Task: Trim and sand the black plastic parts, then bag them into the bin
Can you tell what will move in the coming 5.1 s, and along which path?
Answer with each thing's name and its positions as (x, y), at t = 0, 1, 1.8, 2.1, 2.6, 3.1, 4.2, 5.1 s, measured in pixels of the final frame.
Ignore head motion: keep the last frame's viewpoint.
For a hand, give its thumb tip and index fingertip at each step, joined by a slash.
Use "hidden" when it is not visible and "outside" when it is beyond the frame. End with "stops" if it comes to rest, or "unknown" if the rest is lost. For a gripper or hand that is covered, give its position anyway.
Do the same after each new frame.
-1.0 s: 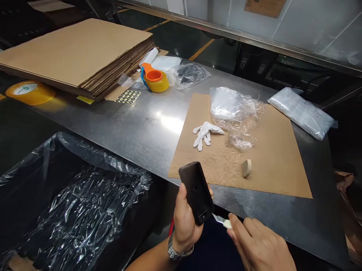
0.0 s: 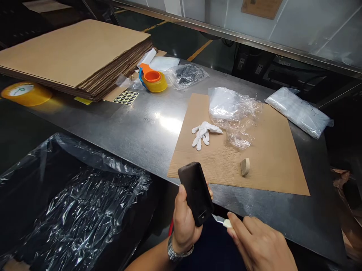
cream utility knife: (228, 224) (229, 222) (229, 222) (227, 222) (226, 221) (240, 233) (220, 240) (220, 238)
left hand: (183, 184)/(203, 180) (187, 179)/(206, 182) (194, 176)/(211, 182) (195, 176)/(210, 181) (191, 178)/(208, 182) (190, 176)/(207, 181) (186, 177)/(205, 177) (180, 179)/(203, 178)
right hand: (236, 232)/(230, 216) (236, 228)/(229, 215) (234, 222)/(240, 235) (233, 222)/(239, 235) (228, 217)/(233, 232) (234, 214)/(228, 226) (217, 231)/(216, 253) (216, 233)/(215, 252)

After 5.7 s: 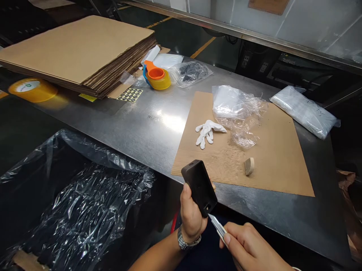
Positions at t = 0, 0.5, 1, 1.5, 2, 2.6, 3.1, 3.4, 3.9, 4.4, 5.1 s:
black plastic shell: (200, 187) (194, 187) (187, 189) (186, 190) (191, 189) (202, 186) (214, 196) (222, 201) (225, 207) (224, 215) (226, 223)
cream utility knife: (225, 236) (227, 229) (216, 231) (215, 233) (217, 230) (250, 196) (269, 173) (273, 178) stops
left hand: (187, 182)/(207, 180) (178, 182)/(199, 175) (169, 189)/(190, 175) (168, 192)/(187, 176) (174, 187)/(194, 176) (191, 174)/(207, 176) (210, 179)/(225, 186) (219, 186)/(227, 197) (222, 190)/(232, 202) (220, 193)/(236, 212) (220, 199)/(238, 224)
right hand: (222, 233)/(221, 253) (224, 235)/(221, 241) (228, 233)/(219, 223) (231, 233)/(219, 225) (234, 237)/(222, 222) (254, 205)/(250, 198) (265, 175)/(267, 171) (218, 226)/(212, 225) (215, 223)/(215, 229) (229, 183)/(226, 187) (233, 191)/(227, 192)

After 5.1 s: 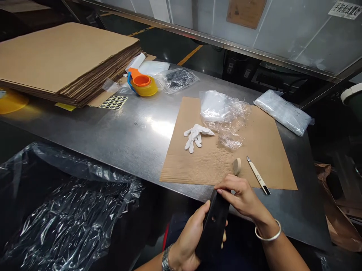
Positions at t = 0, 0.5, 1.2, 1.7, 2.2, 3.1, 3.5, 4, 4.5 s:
black plastic shell: (214, 224) (211, 218) (213, 218) (206, 206) (203, 208) (207, 194) (215, 189) (218, 192) (218, 195)
left hand: (209, 200)/(226, 223) (206, 197)/(221, 213) (206, 196)/(221, 210) (201, 189)/(219, 195) (202, 190)/(217, 195) (206, 195)/(201, 175) (210, 203)/(213, 182) (213, 207)/(218, 187) (214, 206)/(221, 190)
right hand: (219, 191)/(214, 193) (222, 193)/(220, 186) (222, 188)/(220, 194) (212, 218)/(218, 183) (216, 181)/(214, 181) (218, 176)/(213, 171) (222, 170)/(225, 163) (223, 173)/(226, 167) (222, 176)/(226, 168)

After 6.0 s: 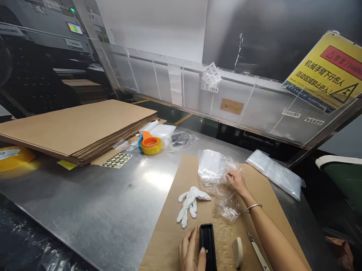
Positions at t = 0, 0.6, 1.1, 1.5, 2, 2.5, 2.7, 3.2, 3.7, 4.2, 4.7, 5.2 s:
black plastic shell: hidden (208, 270) (208, 270) (208, 270) (208, 270) (208, 270) (208, 270) (208, 270) (214, 255) outside outside outside
small clear plastic bag: (226, 177) (218, 207) (211, 244) outside (194, 269) (205, 263) (203, 265) (191, 244) (188, 243) (191, 246) (188, 253) (196, 251)
right hand: (225, 175)/(225, 171) (228, 225)/(226, 217) (225, 244)/(223, 256) (217, 255)/(217, 270) (227, 261)/(222, 246) (215, 266)/outside outside (199, 266)/outside (219, 267)/outside outside outside outside

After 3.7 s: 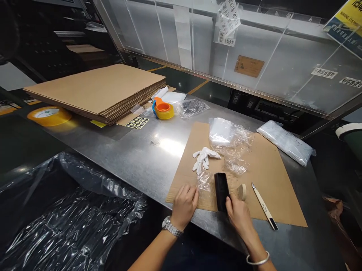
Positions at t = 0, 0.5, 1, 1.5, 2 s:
black plastic shell: (222, 192) (218, 211) (215, 205) (214, 200) (213, 195)
small clear plastic bag: (203, 182) (205, 184) (203, 187) (209, 187) (211, 186)
left hand: (197, 189)/(198, 194) (202, 198)/(208, 195) (204, 205)/(210, 197) (208, 193)/(209, 190) (212, 198)/(214, 203)
right hand: (227, 199)/(225, 206) (225, 213)/(224, 226) (221, 209)/(218, 212) (220, 202)/(217, 207) (220, 196)/(219, 190)

